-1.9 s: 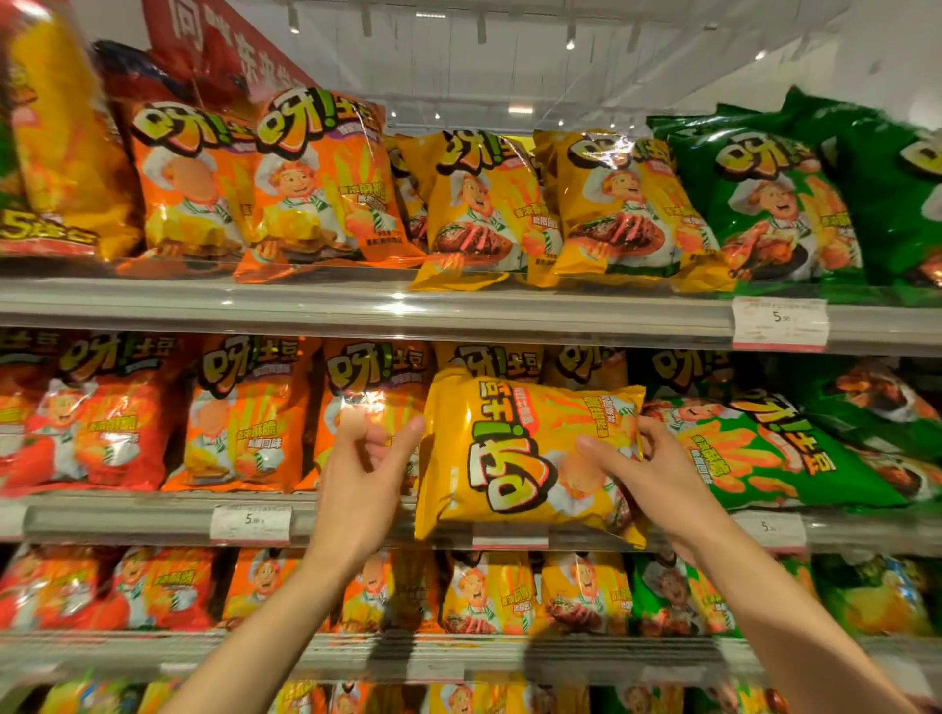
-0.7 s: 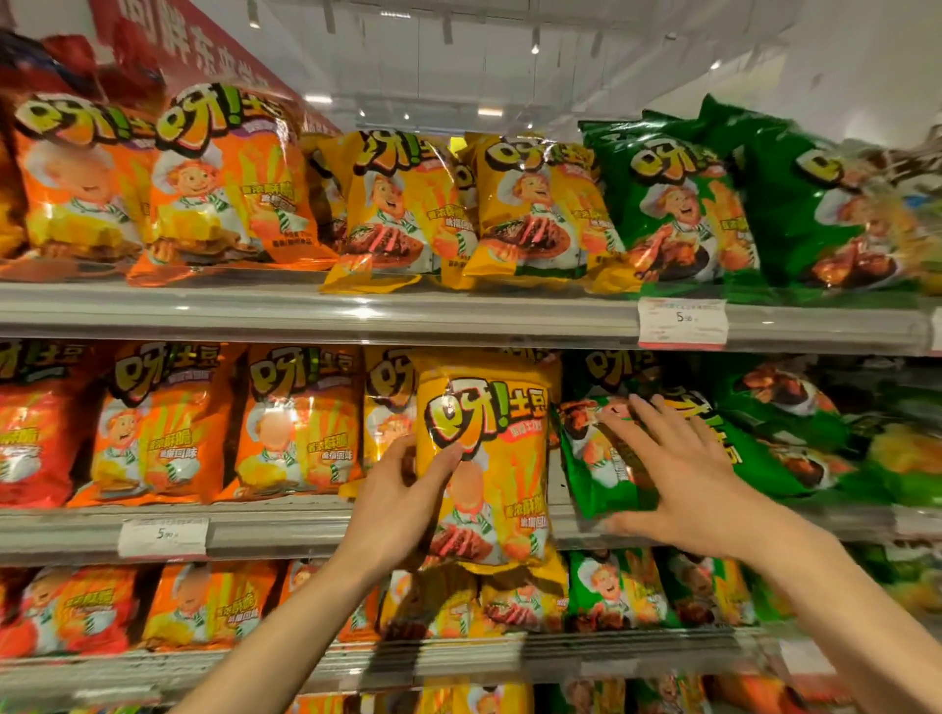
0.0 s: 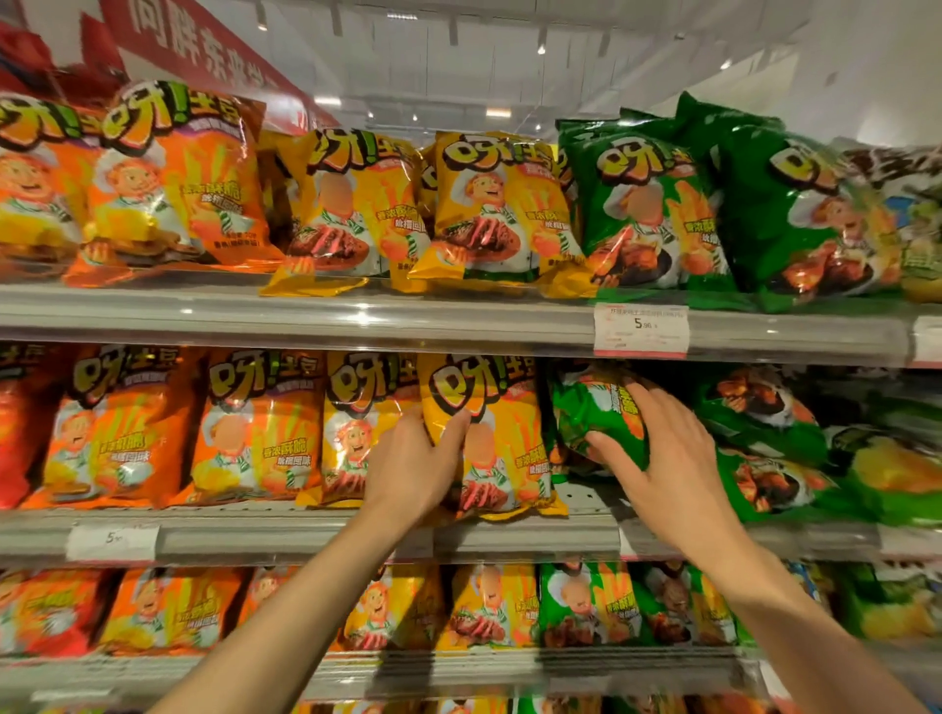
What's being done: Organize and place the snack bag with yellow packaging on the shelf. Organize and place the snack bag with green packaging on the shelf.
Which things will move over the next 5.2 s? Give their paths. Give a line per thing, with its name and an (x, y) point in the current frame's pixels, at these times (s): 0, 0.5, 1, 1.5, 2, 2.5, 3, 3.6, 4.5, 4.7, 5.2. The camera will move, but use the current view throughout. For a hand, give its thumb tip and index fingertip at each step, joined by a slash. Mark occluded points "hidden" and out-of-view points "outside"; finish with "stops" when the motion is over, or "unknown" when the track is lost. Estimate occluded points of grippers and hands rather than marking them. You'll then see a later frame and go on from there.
green potato snack bag: (626, 427) (621, 444) (619, 451) (631, 447) (621, 456) (622, 457) (622, 457) (622, 457) (631, 462) stops
left hand: (464, 406)/(440, 438) (466, 417)/(442, 394) (396, 453)/(373, 400) (487, 480)/(483, 410) (480, 473)/(481, 415) (463, 532)/(467, 501) (552, 604)/(552, 584) (702, 532)/(691, 518) (658, 448)/(627, 407) (665, 459)/(633, 410) (661, 431)/(603, 411)
right hand: (596, 437)/(628, 384) (559, 464)/(604, 405) (535, 470)/(602, 411) (561, 449)/(620, 397) (549, 474)/(599, 403) (600, 519)/(613, 499) (691, 638)/(678, 631) (870, 576)/(857, 571) (734, 454)/(773, 392) (739, 449)/(777, 394) (744, 454)/(780, 394)

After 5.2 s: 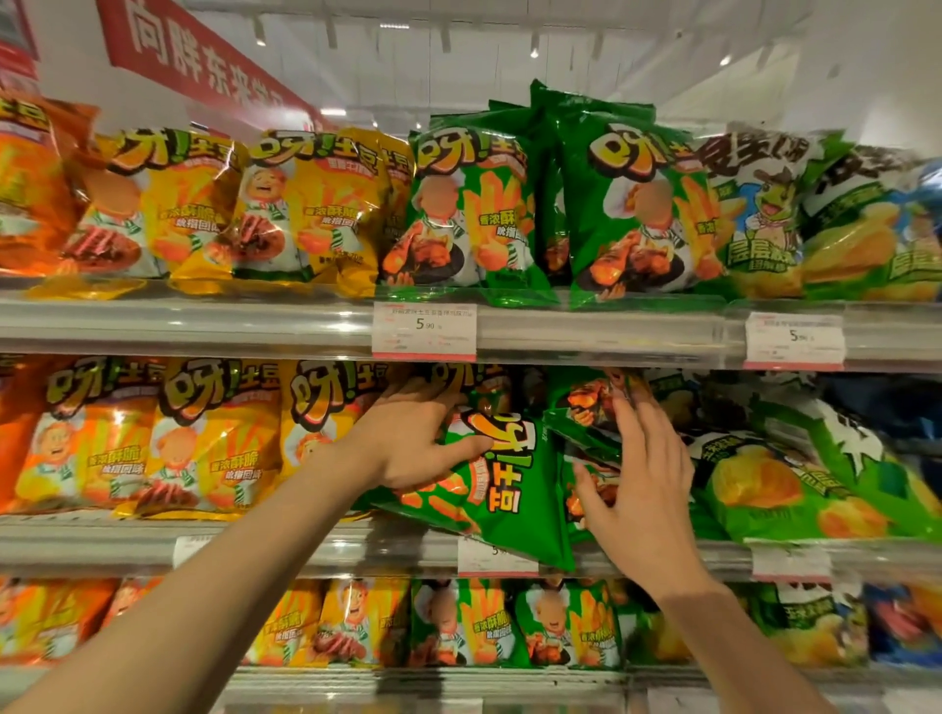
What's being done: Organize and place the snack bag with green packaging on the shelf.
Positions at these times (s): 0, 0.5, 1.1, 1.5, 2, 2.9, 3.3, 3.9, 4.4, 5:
green potato snack bag: (464, 474) (437, 485) (446, 462) (467, 452) (470, 441) (470, 440) (464, 435) stops
green potato snack bag: (593, 405) (593, 405) (593, 405) (593, 405) (593, 405) (593, 405) (593, 405) (605, 429) (544, 466) (565, 499)
green potato snack bag: (592, 493) (592, 493) (592, 493) (592, 493) (592, 493) (592, 493) (592, 493) (592, 493) (642, 490) (665, 492)
left hand: (488, 439)/(454, 417) (460, 439)/(416, 410) (439, 404)/(386, 400) (471, 408)/(421, 378) (479, 422)/(419, 359) (475, 435)/(438, 414) (511, 409)/(519, 422) (589, 408)/(543, 373) (507, 450)/(501, 398) (539, 489)/(509, 423)
right hand: (584, 463)/(620, 399) (583, 457)/(608, 395) (585, 454)/(613, 395) (575, 463)/(610, 396) (576, 464)/(607, 396) (597, 459)/(603, 398) (610, 448)/(620, 392) (630, 479)/(652, 402) (648, 490)/(642, 476) (628, 439)/(677, 401)

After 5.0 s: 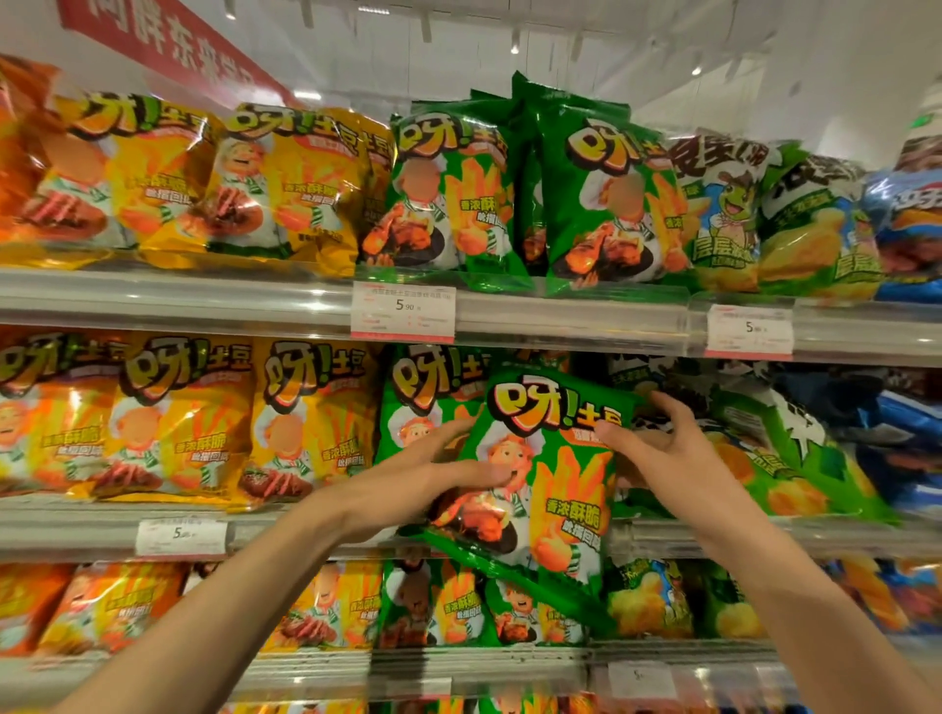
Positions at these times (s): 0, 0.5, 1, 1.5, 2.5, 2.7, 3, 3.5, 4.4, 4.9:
green potato snack bag: (537, 478) (457, 477) (437, 459) (440, 455) (441, 460) (441, 457) (441, 459) (499, 466) (561, 424) (575, 426)
green potato snack bag: (630, 471) (584, 467) (573, 452) (565, 409) (560, 410) (557, 408) (559, 405) (588, 408) hidden hidden
left hand: (513, 466)/(485, 407) (446, 446)/(430, 390) (404, 434)/(388, 382) (407, 428)/(387, 382) (411, 432)/(392, 384) (407, 434)/(390, 384) (412, 436)/(391, 388) (476, 446)/(447, 396) (468, 453)/(454, 401) (463, 453)/(454, 397)
right hand: (598, 421)/(644, 388) (578, 421)/(598, 396) (542, 441)/(605, 411) (540, 406)/(607, 369) (536, 451)/(584, 388) (535, 447)/(585, 408) (534, 444)/(584, 390) (592, 396)/(591, 391) (580, 409)/(608, 388) (531, 452)/(595, 382)

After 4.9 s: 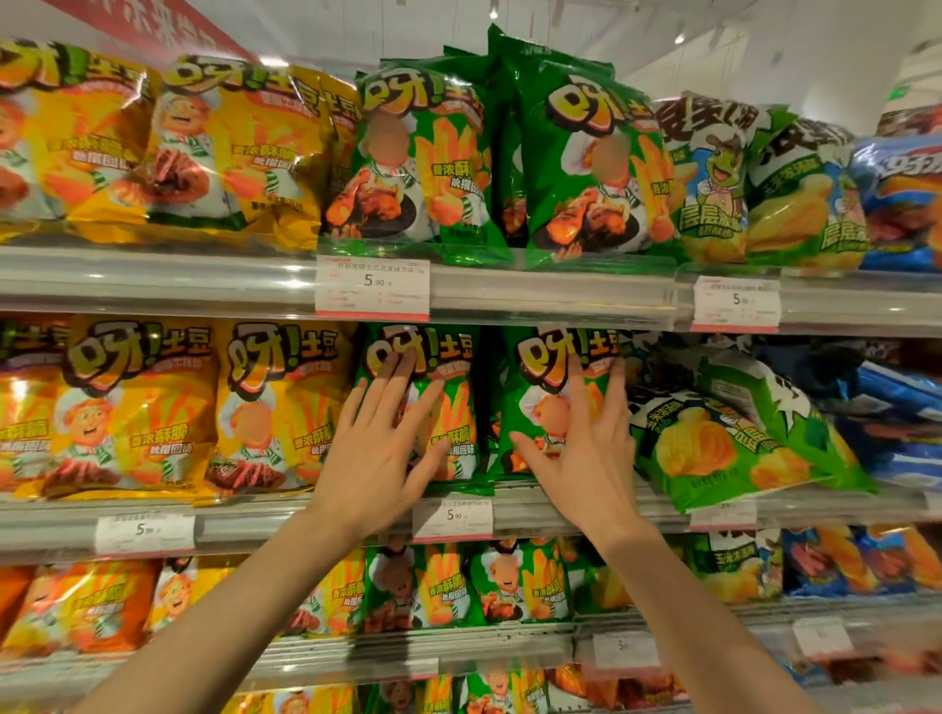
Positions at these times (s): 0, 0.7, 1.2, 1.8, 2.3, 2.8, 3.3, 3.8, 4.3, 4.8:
green and white corn chip bag: (717, 449) (717, 449) (717, 449) (717, 449) (702, 444) (692, 413) (666, 405) (633, 404) stops
green and white corn chip bag: (780, 409) (780, 409) (780, 409) (780, 409) (770, 405) (786, 407) (768, 410) (751, 414) (746, 416) (771, 399)
left hand: (444, 437)/(434, 379) (445, 441)/(435, 394) (522, 547)/(525, 531) (718, 462)/(705, 446) (732, 407)/(657, 386) (725, 411)/(697, 356) (726, 412)/(710, 384) (819, 419)/(745, 378) (776, 405)/(699, 352) (793, 412)/(768, 349)
right hand: (515, 433)/(580, 359) (541, 418)/(582, 371) (604, 604)/(592, 590) (876, 529)/(860, 524) (831, 423)/(819, 365) (805, 401)/(823, 354) (783, 392)/(804, 361) (842, 398)/(808, 376) (818, 409)/(803, 368) (888, 434)/(861, 402)

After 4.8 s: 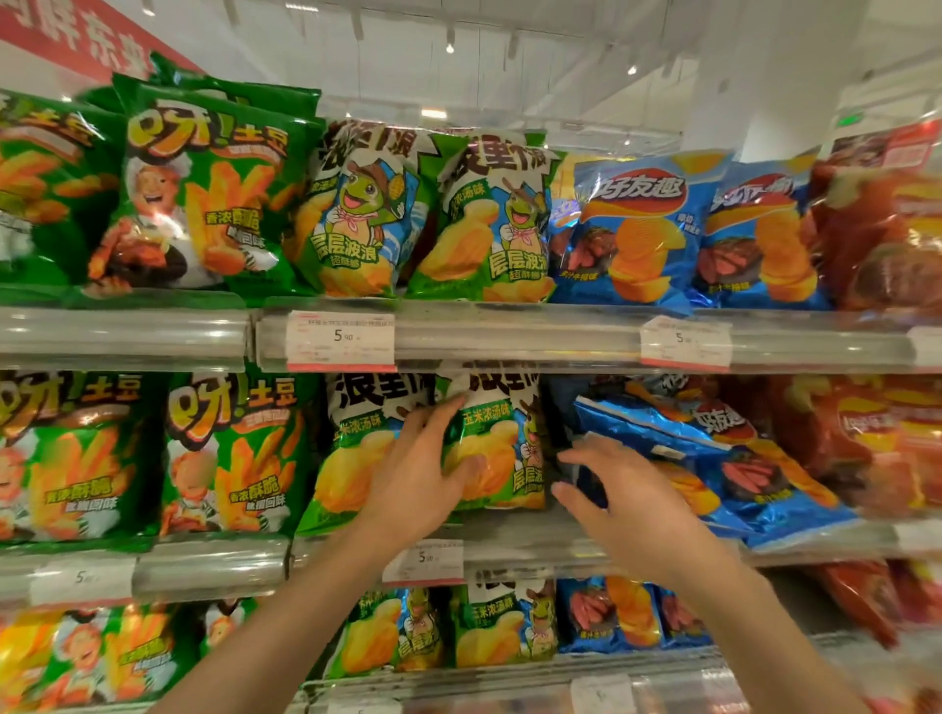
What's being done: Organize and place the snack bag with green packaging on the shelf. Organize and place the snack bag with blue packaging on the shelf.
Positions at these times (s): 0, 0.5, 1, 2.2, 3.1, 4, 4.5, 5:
left hand: (481, 454)/(463, 385) (481, 458)/(455, 412) (499, 472)/(467, 440) (481, 598)/(489, 593) (589, 508)/(597, 501) (611, 406)/(599, 409) (627, 397)/(593, 402) (647, 420)/(608, 402)
right hand: (556, 479)/(558, 441) (559, 508)/(562, 485) (564, 511)/(565, 493) (568, 628)/(552, 620) (846, 553)/(837, 547) (683, 420)/(678, 395) (697, 437)/(691, 407) (750, 456)/(769, 425)

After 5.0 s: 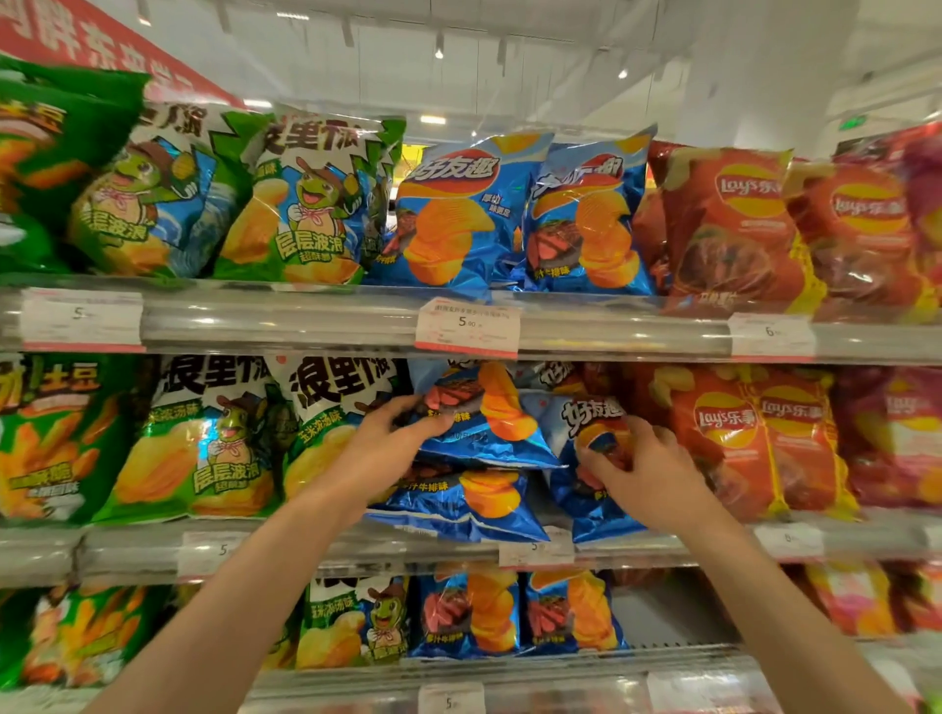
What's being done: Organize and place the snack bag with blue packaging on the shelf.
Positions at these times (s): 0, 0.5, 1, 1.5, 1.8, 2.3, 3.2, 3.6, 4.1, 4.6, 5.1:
blue chip bag: (478, 412) (470, 411) (473, 413) (472, 417) (463, 418) (411, 428) (352, 450) (357, 450) (357, 451) (362, 453) (377, 460)
blue chip bag: (464, 501) (464, 501) (464, 501) (464, 501) (464, 501) (466, 520) (467, 425) (470, 430) (470, 411) stops
blue chip bag: (603, 464) (585, 432) stops
left hand: (451, 410)/(432, 393) (441, 414)/(422, 394) (445, 419)/(427, 398) (438, 415)/(427, 395) (436, 399)/(417, 409) (397, 419)/(370, 404) (338, 447)/(307, 413) (340, 450)/(311, 413) (346, 455)/(311, 415) (345, 457)/(314, 413) (362, 467)/(332, 417)
right hand: (582, 451)/(622, 420) (590, 430)/(623, 394) (592, 436)/(622, 403) (509, 392)/(507, 402) (505, 398)/(508, 393) (494, 444)/(524, 444) (490, 413)/(517, 362) (465, 454)/(499, 376) (468, 441)/(501, 368) (505, 451)/(505, 397) (506, 445)/(518, 405)

